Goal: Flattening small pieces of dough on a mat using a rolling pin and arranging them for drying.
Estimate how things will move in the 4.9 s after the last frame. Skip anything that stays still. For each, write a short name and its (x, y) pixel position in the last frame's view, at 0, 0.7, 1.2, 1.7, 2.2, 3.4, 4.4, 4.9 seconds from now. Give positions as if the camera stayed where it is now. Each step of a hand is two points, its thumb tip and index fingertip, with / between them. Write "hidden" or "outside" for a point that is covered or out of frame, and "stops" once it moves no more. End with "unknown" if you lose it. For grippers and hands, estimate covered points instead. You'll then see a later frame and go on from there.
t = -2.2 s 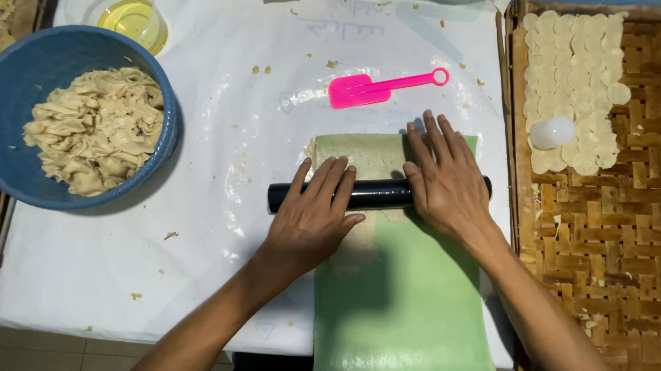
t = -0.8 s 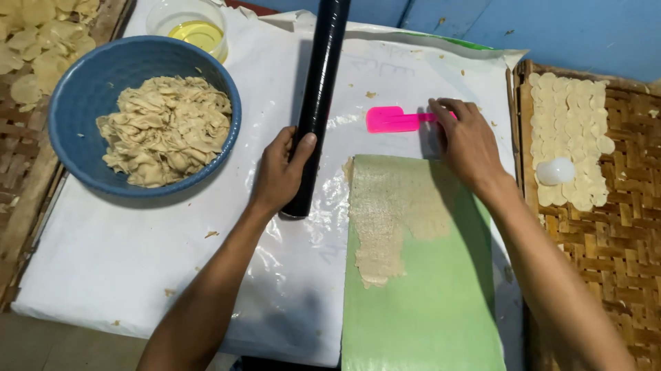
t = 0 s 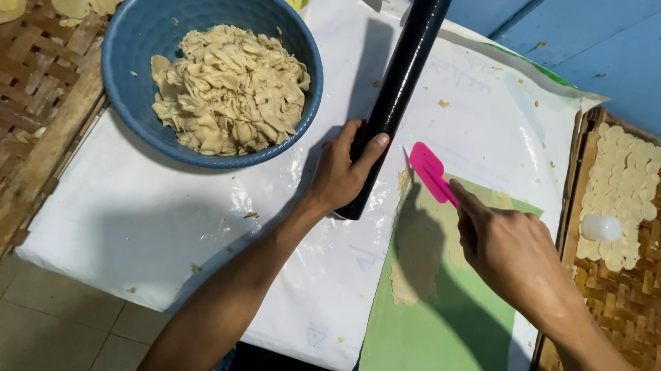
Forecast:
black rolling pin: (398, 91) (393, 98) (391, 105) (389, 110) (391, 115) (403, 100) (520, 121) (464, 187)
pink plastic spatula: (444, 189) (426, 213) (423, 233) (418, 259) (459, 209) (473, 151) stops
green mat with flattened dough: (449, 299) (449, 299) (449, 299) (449, 299) (449, 299) (451, 298) (405, 278) (414, 282)
left hand: (382, 141)/(380, 138) (380, 142)/(378, 140) (383, 143)/(378, 140) (381, 144)/(377, 141) (385, 147)/(380, 145) (390, 143)/(386, 146) (444, 194)/(442, 158) (425, 204)/(442, 166)
right hand: (467, 217)/(462, 177) (435, 245)/(445, 201) (429, 273)/(443, 223) (424, 302)/(434, 251) (480, 240)/(481, 212) (537, 219)/(535, 211) (506, 208)/(502, 205) (530, 292)/(536, 265)

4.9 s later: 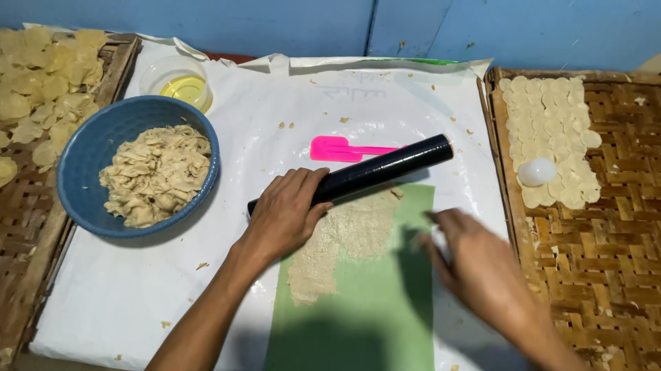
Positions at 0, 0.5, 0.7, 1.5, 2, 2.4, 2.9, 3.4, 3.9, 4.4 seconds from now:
black rolling pin: (351, 178) (375, 176) (388, 184) (380, 219) (377, 214) (375, 188) (369, 163) (363, 159) (363, 160) (346, 137)
pink plastic spatula: (358, 150) (358, 150) (358, 150) (358, 150) (358, 150) (358, 150) (358, 150) (358, 150) (360, 129) (423, 164)
left hand: (325, 204)/(325, 169) (350, 197)/(354, 163) (358, 198)/(368, 165) (362, 275)/(367, 225) (347, 225)/(359, 199) (372, 182)/(355, 147) (345, 162)/(339, 142) (338, 141)/(321, 143) (334, 147)/(318, 145) (302, 122)/(295, 135)

